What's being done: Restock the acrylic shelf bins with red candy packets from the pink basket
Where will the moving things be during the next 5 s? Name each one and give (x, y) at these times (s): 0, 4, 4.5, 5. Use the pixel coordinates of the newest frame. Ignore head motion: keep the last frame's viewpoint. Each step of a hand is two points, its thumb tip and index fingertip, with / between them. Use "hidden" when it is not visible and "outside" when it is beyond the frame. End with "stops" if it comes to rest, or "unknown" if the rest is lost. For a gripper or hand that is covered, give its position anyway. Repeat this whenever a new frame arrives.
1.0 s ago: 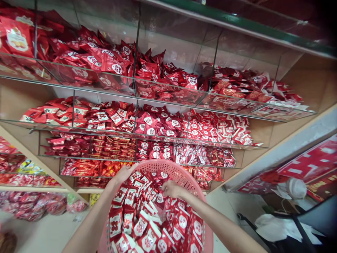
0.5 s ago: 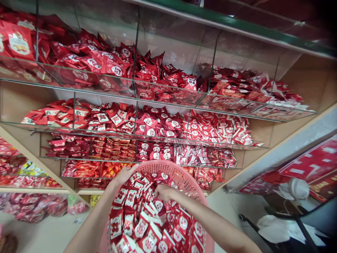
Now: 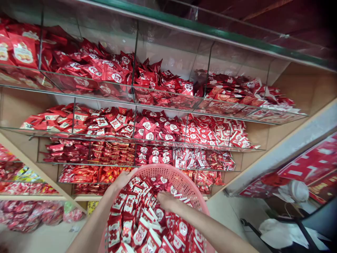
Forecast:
red candy packet with round white label: hidden (156, 181) (144, 126) (147, 127)
right hand: (164, 207)/(159, 207) (158, 185)/(156, 180) (144, 133)/(143, 134) (165, 140)/(162, 139)

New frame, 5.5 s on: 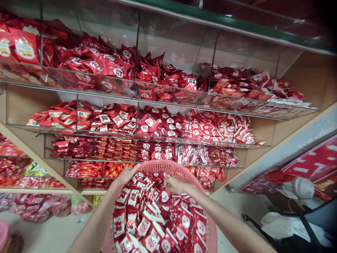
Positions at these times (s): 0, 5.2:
right hand: (168, 189)/(166, 190) (161, 141)/(159, 142)

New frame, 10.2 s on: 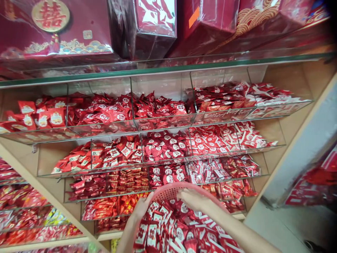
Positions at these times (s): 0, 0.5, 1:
right hand: (185, 199)/(179, 203) (185, 208)/(180, 212) (182, 209)/(175, 209)

